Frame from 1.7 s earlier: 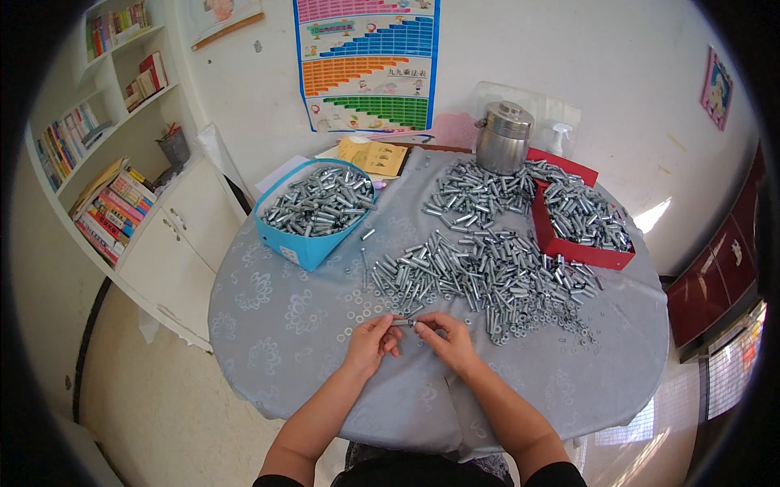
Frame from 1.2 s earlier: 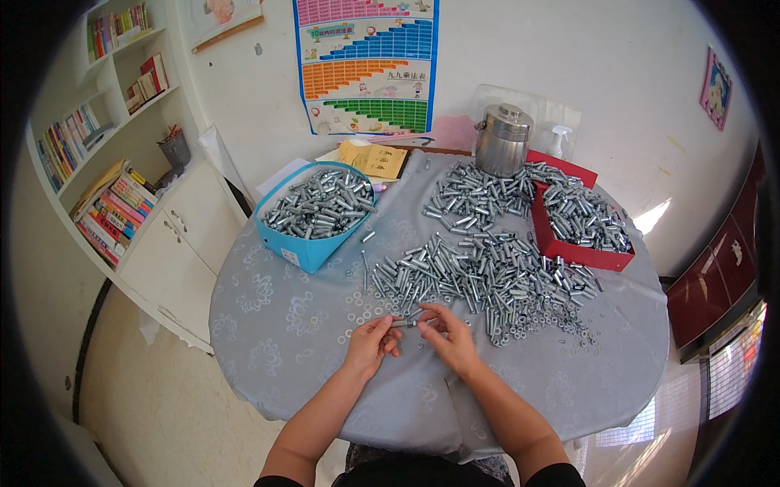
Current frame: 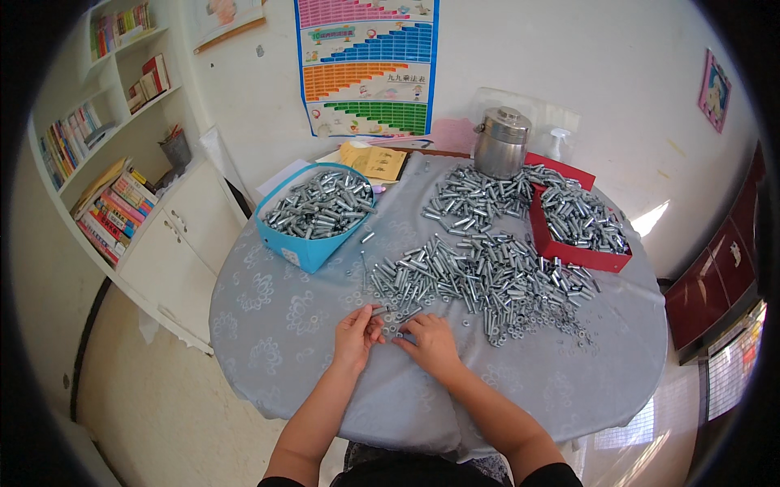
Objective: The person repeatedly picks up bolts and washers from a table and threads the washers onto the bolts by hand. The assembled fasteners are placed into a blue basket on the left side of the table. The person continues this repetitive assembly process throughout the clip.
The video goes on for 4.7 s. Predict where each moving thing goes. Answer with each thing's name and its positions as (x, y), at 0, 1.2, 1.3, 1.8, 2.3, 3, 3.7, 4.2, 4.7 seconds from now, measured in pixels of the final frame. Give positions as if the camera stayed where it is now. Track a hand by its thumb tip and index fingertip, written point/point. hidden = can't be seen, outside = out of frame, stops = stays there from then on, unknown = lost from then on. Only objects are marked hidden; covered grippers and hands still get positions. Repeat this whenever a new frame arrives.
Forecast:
steel expansion bolt: (379, 312) (398, 320) (399, 321) (401, 323) (343, 273) hidden hidden hidden hidden
steel expansion bolt: hidden hidden hidden hidden hidden hidden hidden (358, 290) (378, 307)
steel bolt sleeve: hidden hidden hidden hidden hidden (385, 277) (416, 313) (432, 311) (425, 309)
left hand: (366, 306)/(379, 307) (384, 315)/(395, 319) (385, 315)/(396, 319) (387, 317)/(398, 320) (335, 274)/(340, 270) (392, 280)/(384, 275) (414, 323)/(409, 313) (364, 289)/(355, 287) (373, 311)/(371, 311)
right hand: (400, 340)/(405, 328) (424, 319)/(419, 326) (425, 322)/(419, 326) (420, 323)/(421, 321) (430, 317)/(428, 320) (432, 315)/(428, 316) (425, 318)/(425, 312) (431, 315)/(432, 306) (432, 314)/(430, 304)

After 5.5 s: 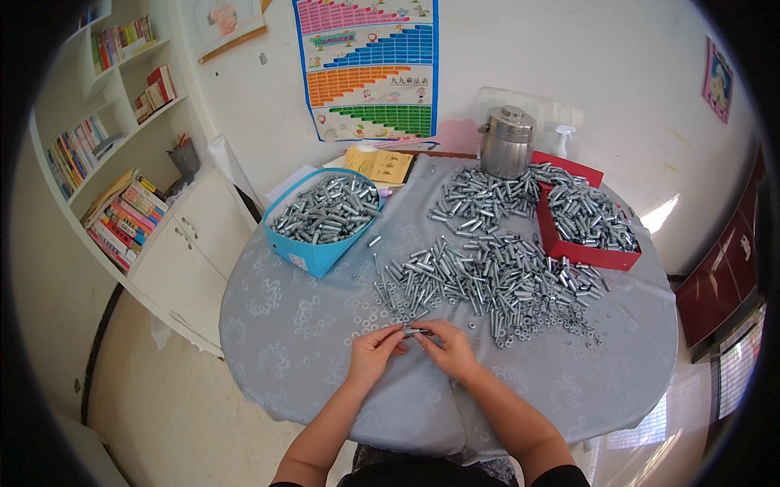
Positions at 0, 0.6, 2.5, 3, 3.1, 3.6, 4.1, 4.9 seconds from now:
steel expansion bolt: (403, 332) (370, 315) (401, 330) (401, 330) (402, 331) (407, 337) (397, 330) (408, 337)
steel bolt sleeve: (412, 331) (374, 312) (403, 329) (403, 329) (405, 329) (409, 337) (399, 329) (410, 337)
left hand: (400, 336)/(403, 328) (367, 319)/(368, 312) (389, 332)/(397, 333) (391, 333)/(398, 334) (392, 333)/(399, 334) (395, 338)/(404, 339) (386, 330)/(394, 332) (398, 338)/(402, 337)
right hand: (420, 336)/(415, 323) (398, 352)/(393, 340) (428, 340)/(429, 335) (428, 340)/(430, 333) (431, 330)/(433, 321) (424, 322)/(420, 323) (418, 330)/(427, 323) (426, 334)/(424, 329)

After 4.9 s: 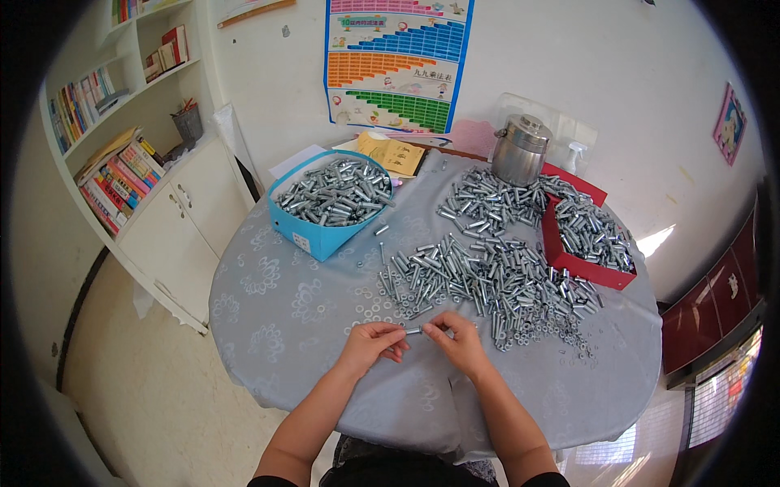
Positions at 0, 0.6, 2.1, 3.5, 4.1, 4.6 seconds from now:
steel expansion bolt: (409, 331) (404, 324) (309, 204) hidden hidden hidden
steel expansion bolt: hidden hidden hidden (400, 268) (386, 319) (400, 336)
left hand: (400, 332)/(404, 331) (395, 325)/(399, 326) (317, 204)/(312, 200) (405, 272)/(405, 263) (386, 322)/(383, 307) (405, 340)/(400, 316)
right hand: (429, 330)/(426, 325) (435, 321)/(427, 329) (444, 319)/(439, 315) (411, 328)/(411, 322) (419, 327)/(418, 319) (423, 327)/(421, 320)

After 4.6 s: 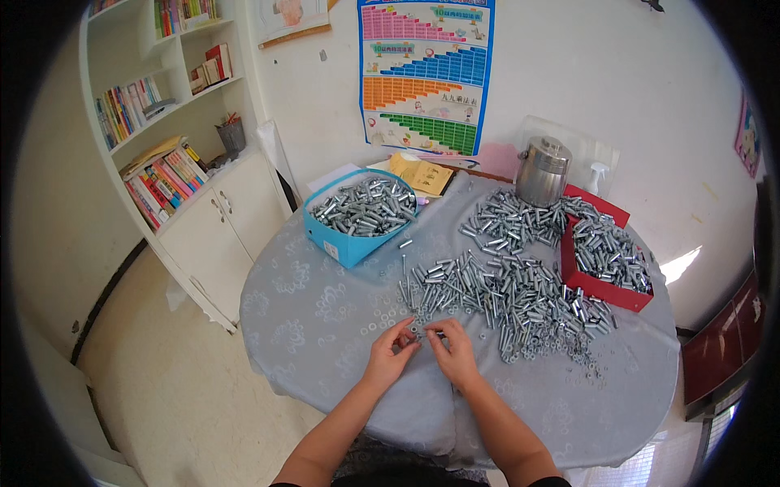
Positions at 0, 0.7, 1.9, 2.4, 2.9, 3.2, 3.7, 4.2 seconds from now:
steel expansion bolt: (412, 341) (409, 327) (415, 312) (419, 322) (429, 330) (393, 320) (326, 299) (331, 304)
bunch of flat washers: (381, 321) (381, 321) (381, 321) (381, 321) (381, 321) (381, 321) (388, 335) (394, 346)
left hand: (417, 345)/(414, 322) (403, 322)/(406, 316) (410, 307)/(413, 310) (415, 319)/(414, 315) (430, 334)/(428, 325) (423, 325)/(419, 318) (328, 296)/(321, 295) (338, 302)/(332, 301)
right hand: (432, 332)/(432, 327) (434, 326)/(435, 318) (447, 296)/(445, 297) (437, 308)/(436, 306) (432, 315)/(429, 304) (423, 321)/(416, 306) (370, 330)/(365, 307) (393, 373)/(383, 342)

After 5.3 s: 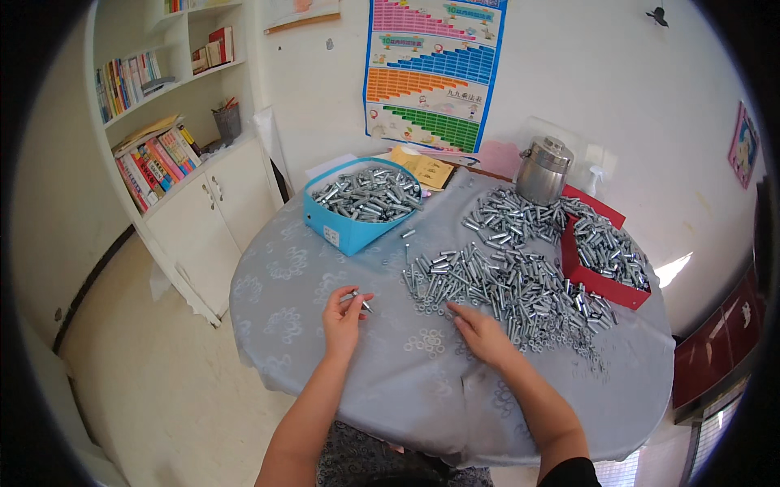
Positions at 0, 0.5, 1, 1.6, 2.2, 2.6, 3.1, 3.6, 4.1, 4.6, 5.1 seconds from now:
steel expansion bolt: (360, 302) (405, 305) (411, 314) (426, 324) (418, 315) (419, 319) (426, 325) (417, 317) (419, 316) (426, 323) (425, 317)
left hand: (360, 297)/(357, 289) (394, 299)/(390, 295) (401, 311)/(401, 310) (410, 320)/(410, 320) (405, 315)/(406, 315) (407, 318)/(408, 318) (412, 322)/(414, 322) (403, 315)/(407, 316) stops
right hand: (457, 325)/(451, 309) (447, 338)/(447, 329) (443, 330)/(447, 324) (445, 328)/(443, 319) (457, 327)/(458, 320) (449, 321)/(447, 317) (446, 321)/(440, 317) (442, 331)/(440, 320) (448, 322)/(448, 309) (447, 326)/(446, 320) (455, 316)/(443, 315)

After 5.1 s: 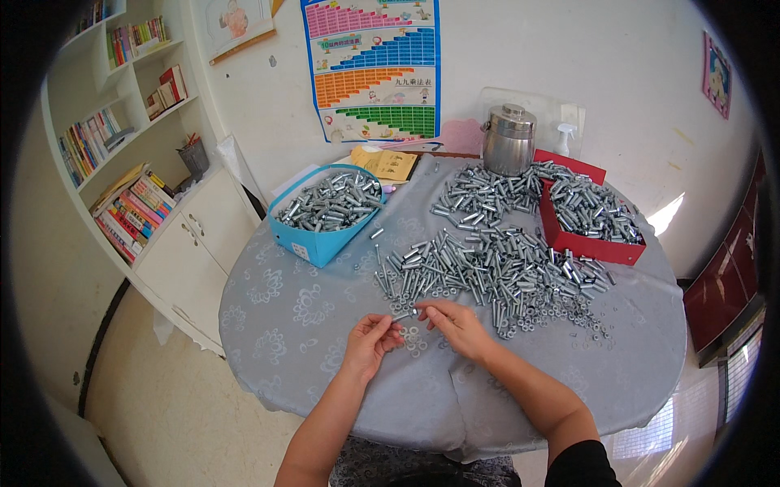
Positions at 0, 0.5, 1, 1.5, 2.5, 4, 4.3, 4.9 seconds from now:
steel bolt sleeve: hidden hidden hidden hidden (508, 264) (441, 289) (425, 302) (401, 307)
left hand: (385, 319)/(387, 319) (384, 318)/(385, 318) (331, 270)/(327, 270) (354, 282)/(360, 266) (384, 307)/(383, 303) (388, 310)/(390, 304) (384, 311)/(389, 307) (390, 312)/(398, 307)
right hand: (431, 310)/(422, 311) (429, 313)/(421, 316) (430, 311)/(426, 323) (432, 312)/(432, 312) (503, 265)/(508, 256) (438, 297)/(439, 285) (429, 308)/(430, 297) (431, 310)/(431, 301)

